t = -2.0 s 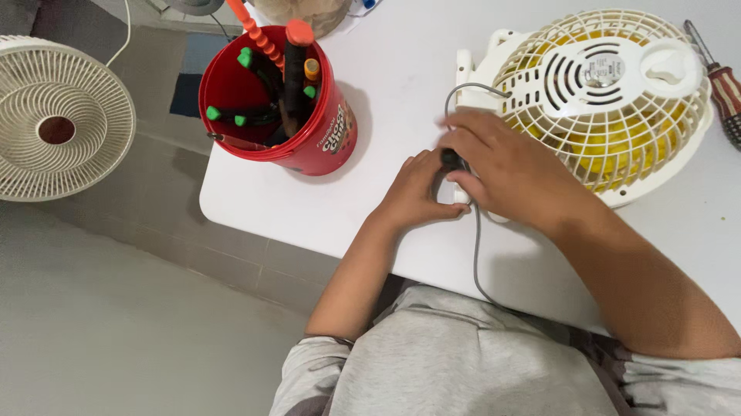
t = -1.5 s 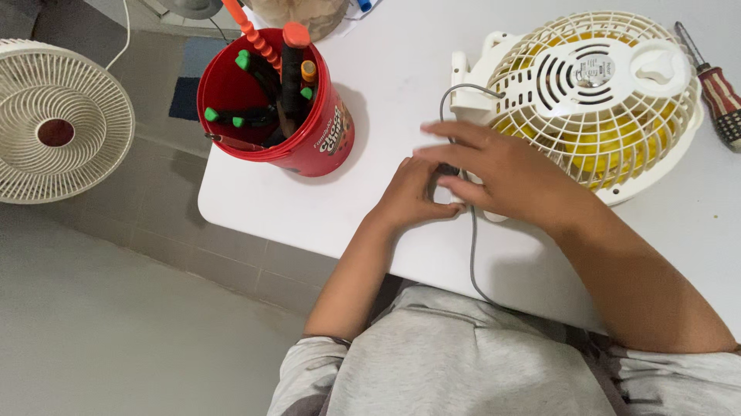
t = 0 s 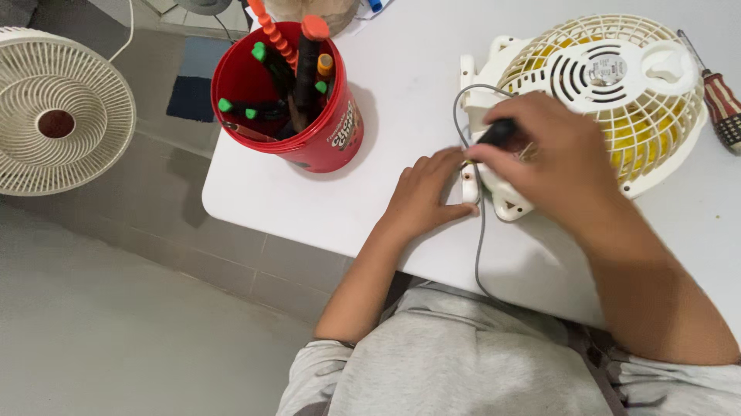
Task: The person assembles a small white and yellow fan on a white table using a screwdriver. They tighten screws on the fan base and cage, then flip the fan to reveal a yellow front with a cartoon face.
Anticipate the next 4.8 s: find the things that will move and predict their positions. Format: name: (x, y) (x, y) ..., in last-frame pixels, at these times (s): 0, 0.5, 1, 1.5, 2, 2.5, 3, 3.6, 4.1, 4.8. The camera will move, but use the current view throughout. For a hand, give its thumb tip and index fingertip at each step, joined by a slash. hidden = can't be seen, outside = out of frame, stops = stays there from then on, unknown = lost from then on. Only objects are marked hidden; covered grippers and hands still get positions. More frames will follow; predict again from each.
white and yellow cartoon fan: (591, 106) (590, 112) (590, 112) (602, 109) (600, 107) (591, 98) (591, 96) (583, 96) (576, 95) (570, 89)
black screwdriver with yellow collar: (493, 138) (518, 207) (586, 210) (564, 202) (548, 204) (534, 205) (537, 209) (533, 212) (533, 213) (534, 205)
left hand: (475, 212)/(463, 151) (488, 221)/(473, 214) (460, 207)/(456, 215) (481, 217)/(474, 151) (480, 209)/(473, 157) (485, 205)/(475, 149) (485, 207)/(472, 149) (484, 209)/(468, 152) stops
right hand: (472, 151)/(489, 122) (538, 216)/(550, 192) (597, 221)/(621, 209) (561, 212)/(578, 182) (543, 220)/(527, 205) (543, 226)/(525, 210) (532, 227)/(533, 216) (528, 233)/(543, 214) (530, 226)/(541, 210) (515, 223)/(541, 206)

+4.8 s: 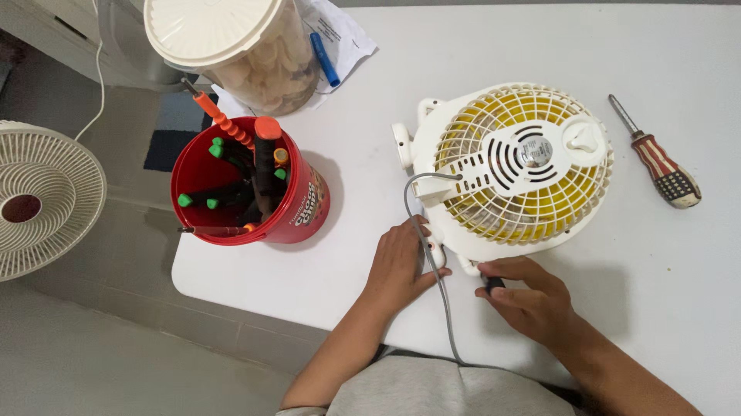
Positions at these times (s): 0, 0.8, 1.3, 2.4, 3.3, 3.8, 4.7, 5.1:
black screwdriver with yellow collar: (491, 281) (496, 277) (496, 281) (492, 274) (503, 275) (508, 275) (510, 268) (506, 268)
right hand: (477, 295)/(495, 286) (495, 293)/(506, 286) (493, 301)/(504, 291) (488, 286)/(501, 280) (503, 286)/(520, 279) (506, 284)/(527, 278) (501, 277)/(529, 278) (487, 270)/(525, 272)

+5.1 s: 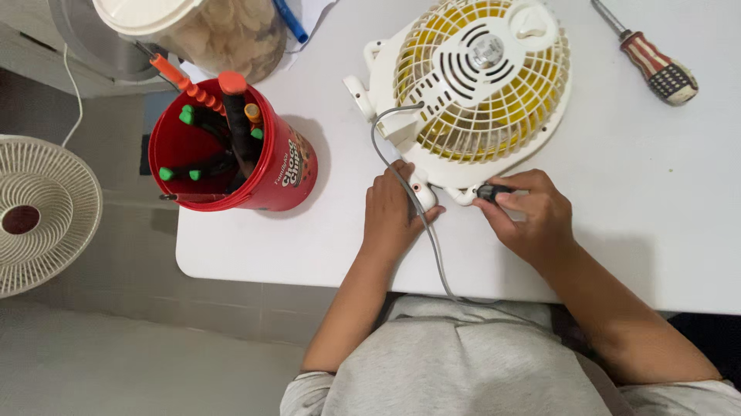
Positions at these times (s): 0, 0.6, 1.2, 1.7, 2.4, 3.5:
white and yellow cartoon fan: (475, 88) (484, 95) (535, 83) outside outside outside
black screwdriver with yellow collar: (491, 193) (591, 108) (681, 87) (544, 28) outside (207, 64)
American flag pattern screwdriver: (645, 53) (645, 53) (645, 53) (645, 53) hidden (196, 150)
left hand: (443, 215)/(409, 165) (433, 202)/(403, 157) (399, 168)/(398, 124) (368, 108)/(371, 98) (412, 135)/(376, 106) (418, 230)/(420, 212)
right hand: (473, 201)/(508, 190) (565, 123)/(583, 78) (601, 86)/(658, 33) (408, 23)/outside outside (156, 42)/(164, 35)

